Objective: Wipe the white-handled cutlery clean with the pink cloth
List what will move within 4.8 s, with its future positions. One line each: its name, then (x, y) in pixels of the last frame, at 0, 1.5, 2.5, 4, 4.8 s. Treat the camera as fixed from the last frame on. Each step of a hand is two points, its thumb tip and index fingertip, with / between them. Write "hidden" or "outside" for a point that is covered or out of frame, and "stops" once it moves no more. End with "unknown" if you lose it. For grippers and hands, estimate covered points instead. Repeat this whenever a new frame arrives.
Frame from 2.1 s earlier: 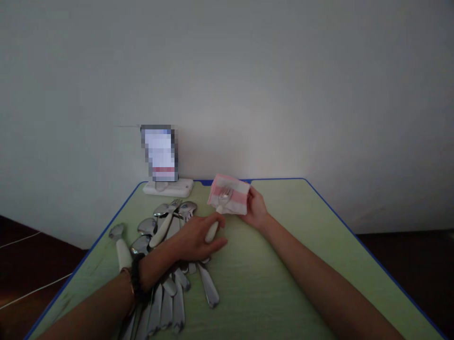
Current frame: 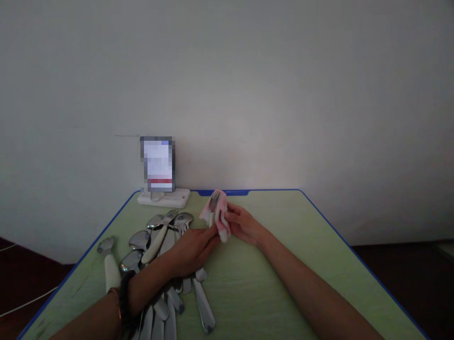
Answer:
white-handled fork: (212, 215) (217, 213) (225, 223) (226, 222) (224, 218)
pink and white cloth: (217, 212) (227, 208) stops
left hand: (219, 238)/(220, 241) (213, 226)/(216, 211) (220, 249)/(225, 221) (224, 256)/(230, 228) (220, 244)/(228, 223)
right hand: (223, 216)/(217, 206) (234, 199)/(225, 199) (236, 195)/(222, 197) (242, 191)/(224, 194) (234, 194)/(220, 196)

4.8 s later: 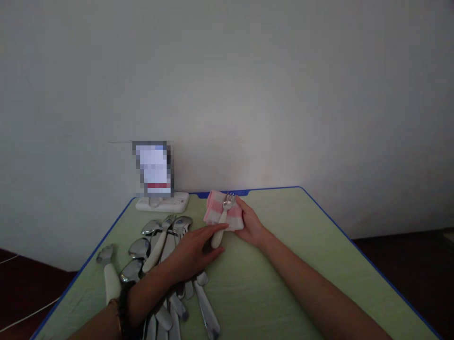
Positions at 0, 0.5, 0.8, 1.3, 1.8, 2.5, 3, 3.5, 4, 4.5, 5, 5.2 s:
white-handled fork: (223, 220) (223, 223) (222, 224) (220, 222) (221, 221) (221, 223) (221, 225) (218, 229) (217, 229) (219, 223) (217, 217) (216, 217)
left hand: (220, 247)/(227, 225) (222, 252)/(227, 228) (222, 254)/(226, 232) (220, 251)/(224, 229) (220, 250)/(222, 230) (219, 248)/(221, 233) (219, 251)/(222, 237) (218, 254)/(224, 242) (220, 253)/(225, 242) (218, 244)/(225, 232) (214, 237)/(221, 230) (216, 239)/(222, 233)
right hand: (233, 195)/(218, 198) (244, 192)/(223, 193) (239, 192)/(219, 195) (232, 195)/(217, 199) (230, 198)/(221, 201) (223, 207)/(221, 208) (222, 210)/(222, 205) (220, 209)/(220, 209) (220, 208)/(221, 214) (226, 202)/(225, 201) (236, 196)/(226, 194) (245, 191)/(228, 193)

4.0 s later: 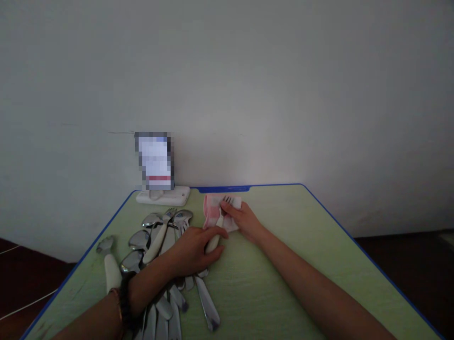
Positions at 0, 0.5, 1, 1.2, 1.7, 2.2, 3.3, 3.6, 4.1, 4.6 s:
white-handled fork: (219, 223) (221, 217) (219, 212) (218, 212) (218, 214) (221, 219) (223, 218) (223, 216) stops
pink and white cloth: (221, 212) (226, 203) (227, 200) (228, 200) (225, 203) (226, 203) (226, 204) stops
left hand: (221, 247)/(226, 237) (220, 238)/(227, 227) (216, 231)/(223, 225) (218, 233)/(224, 227) (219, 235)/(227, 228) (220, 246)/(228, 226) (222, 247)/(231, 226) (223, 244)/(232, 228) (221, 246)/(231, 228) (221, 244)/(228, 223)
right hand: (222, 202)/(223, 209) (229, 196)/(228, 196) (238, 191)/(228, 189) (248, 187)/(230, 188) (236, 193)/(225, 193) (229, 200)/(227, 196) (226, 201)/(227, 200) stops

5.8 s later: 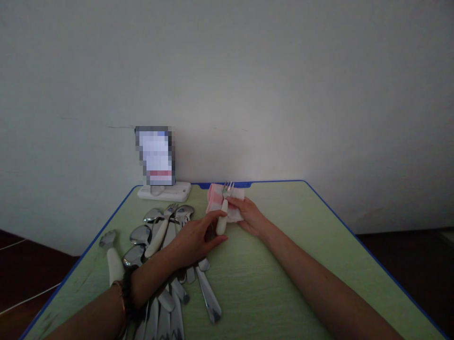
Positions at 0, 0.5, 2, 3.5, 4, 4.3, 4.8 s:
pile of cutlery: (165, 273) (165, 273) (165, 273) (170, 274) (172, 270) stops
left hand: (223, 235)/(224, 216) (220, 238)/(226, 217) (214, 227)/(218, 203) (204, 212)/(208, 204) (208, 215)/(211, 207) stops

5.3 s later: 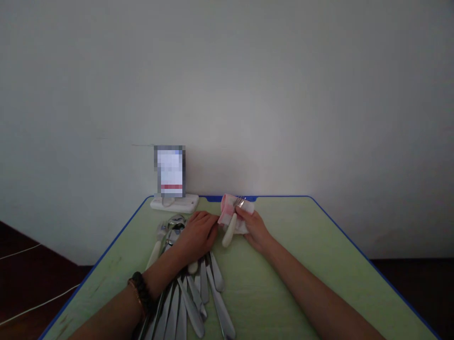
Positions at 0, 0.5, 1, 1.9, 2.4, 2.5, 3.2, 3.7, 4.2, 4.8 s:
left hand: (217, 227)/(220, 227) (224, 238)/(222, 234) (226, 233)/(219, 239) (226, 237)/(224, 236) (224, 238)/(223, 237) stops
right hand: (236, 207)/(235, 206) (237, 207)/(236, 203) (253, 197)/(239, 199) (237, 207)/(236, 204) (234, 213)/(234, 208) (234, 215)/(234, 208) (233, 215)/(233, 208) (234, 216)/(233, 210) (234, 210)/(233, 208) (236, 219)/(234, 211)

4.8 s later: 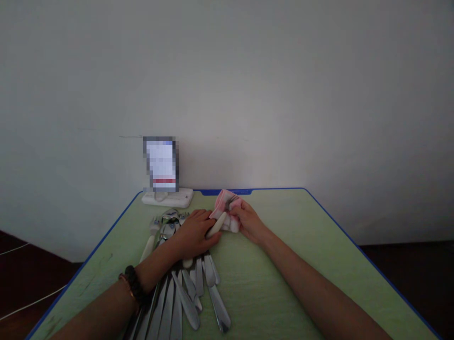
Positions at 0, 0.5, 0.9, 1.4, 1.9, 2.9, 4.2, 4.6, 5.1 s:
white-handled fork: (223, 216) (223, 217) (223, 216) (223, 215) (222, 216) (217, 207) (219, 215) stops
pink and white cloth: (227, 210) (226, 209) (227, 209) (232, 207) (231, 208) (232, 200) (225, 210) (227, 210) (226, 207)
left hand: (219, 233)/(217, 232) (219, 233)/(216, 231) (219, 233)/(216, 231) (220, 225)/(213, 232) (217, 224)/(209, 233) (216, 217)/(209, 226) (219, 227)/(215, 231) (219, 230)/(216, 234) (222, 230)/(216, 232)
right hand: (230, 211)/(229, 204) (230, 200)/(228, 200) (235, 195)/(230, 199) (241, 195)/(235, 196) (240, 193)/(230, 196) (242, 195)/(239, 193) (227, 205)/(225, 202) (227, 203)/(227, 200) (234, 196)/(229, 198)

